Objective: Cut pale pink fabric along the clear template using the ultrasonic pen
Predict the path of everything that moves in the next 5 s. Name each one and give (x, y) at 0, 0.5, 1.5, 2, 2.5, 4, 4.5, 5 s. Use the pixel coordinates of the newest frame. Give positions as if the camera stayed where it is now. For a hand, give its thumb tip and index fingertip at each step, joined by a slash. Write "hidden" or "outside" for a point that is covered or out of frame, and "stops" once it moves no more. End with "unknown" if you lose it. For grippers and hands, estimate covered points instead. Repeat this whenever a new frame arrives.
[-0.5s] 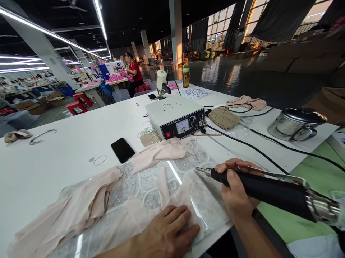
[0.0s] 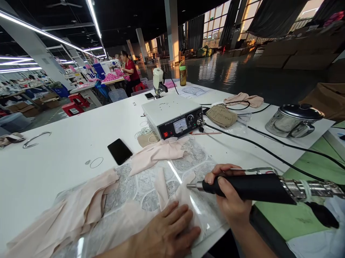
black ultrasonic pen with metal tip: (261, 188) (252, 213) hidden hidden (236, 201) (238, 187) (232, 187) (237, 194)
left hand: (192, 249)/(199, 230) (194, 254)/(200, 231) (195, 257)/(199, 232) (195, 255)/(199, 234) (189, 240)/(192, 220) (183, 203)/(185, 201) (183, 203)/(184, 201) (180, 205)/(184, 203)
right hand: (224, 177)/(226, 173) (243, 200)/(242, 196) unknown

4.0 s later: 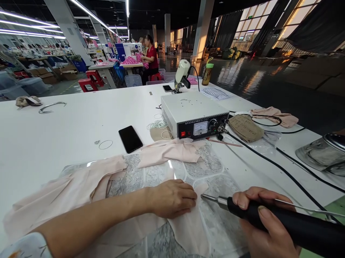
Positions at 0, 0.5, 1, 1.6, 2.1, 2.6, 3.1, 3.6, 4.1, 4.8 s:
black ultrasonic pen with metal tip: (278, 221) (272, 221) (280, 231) (273, 230) (277, 231) (277, 231) (269, 225) (261, 237) (259, 236) (258, 234)
left hand: (191, 211)/(193, 209) (191, 211)/(191, 209) (189, 213)/(193, 212) (188, 217)/(195, 217) (188, 214)/(189, 216) (188, 216)/(190, 217) (188, 217)/(188, 221) (186, 220)/(191, 221) (186, 221)/(189, 224) (186, 221)/(189, 224)
right hand: (259, 205)/(262, 198) (255, 204)/(257, 200) (266, 214)/(265, 210) (262, 216)/(263, 211) (262, 214)/(263, 211) (262, 214)/(264, 209) (253, 210)/(257, 207) (263, 228)/(266, 221) unknown

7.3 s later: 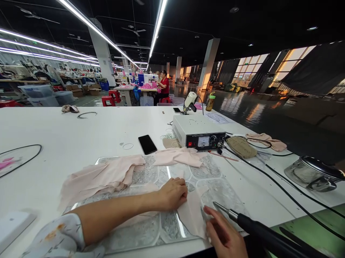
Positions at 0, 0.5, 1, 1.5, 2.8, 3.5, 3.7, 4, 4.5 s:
pale pink fabric piece: (191, 212) (185, 214) (175, 216) (146, 191) (125, 206) hidden hidden hidden hidden
pale pink fabric piece: (137, 216) (137, 216) (137, 216) (137, 216) (129, 217) hidden hidden hidden hidden
pale pink fabric piece: hidden hidden hidden hidden hidden (169, 158) (177, 157) (176, 156) (172, 171)
left hand: (183, 199)/(183, 201) (184, 198)/(183, 201) (177, 206)/(176, 207) (128, 194)/(131, 200) (106, 190)/(112, 194) (152, 171)/(152, 167) (168, 167)/(169, 161) (164, 164)/(164, 159) (160, 178)/(157, 184)
right hand: (208, 224)/(203, 214) (189, 197)/(186, 189) (191, 201)/(194, 207) (169, 187)/(166, 189) (148, 178)/(146, 184) (180, 160)/(182, 155) (183, 162)/(186, 157) (184, 160)/(186, 156) (181, 171)/(182, 167)

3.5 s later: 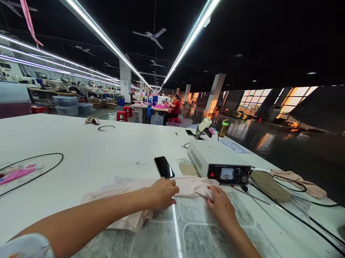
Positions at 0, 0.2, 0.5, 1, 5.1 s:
pale pink fabric piece: (191, 187) (198, 186) (199, 185) (199, 206) (200, 246)
left hand: (174, 201)/(174, 195) (190, 198)/(190, 190) (185, 193)/(184, 187) (186, 214)/(183, 222) outside
right hand: (203, 190)/(204, 185) (205, 193)/(208, 188) (206, 192)/(208, 186) (206, 206)/(206, 201) outside

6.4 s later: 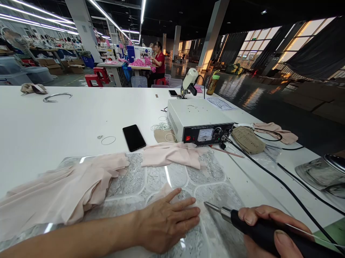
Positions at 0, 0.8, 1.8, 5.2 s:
black ultrasonic pen with metal tip: (272, 234) (272, 236) (267, 246) hidden
pale pink fabric piece: (156, 219) (156, 219) (156, 219) (146, 235)
left hand: (187, 236)/(201, 221) (186, 241)/(196, 219) (185, 240)/(194, 217) (181, 222)/(194, 212)
right hand: (278, 224)/(275, 221) (273, 223)/(270, 222) (275, 239)/(268, 232) unknown

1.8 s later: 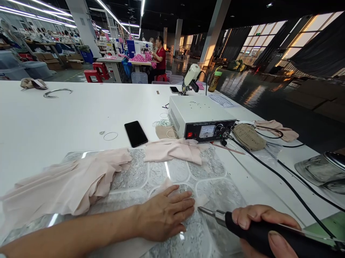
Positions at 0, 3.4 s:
pale pink fabric piece: (151, 219) (150, 226)
left hand: (187, 231)/(195, 210) (182, 214)/(195, 205)

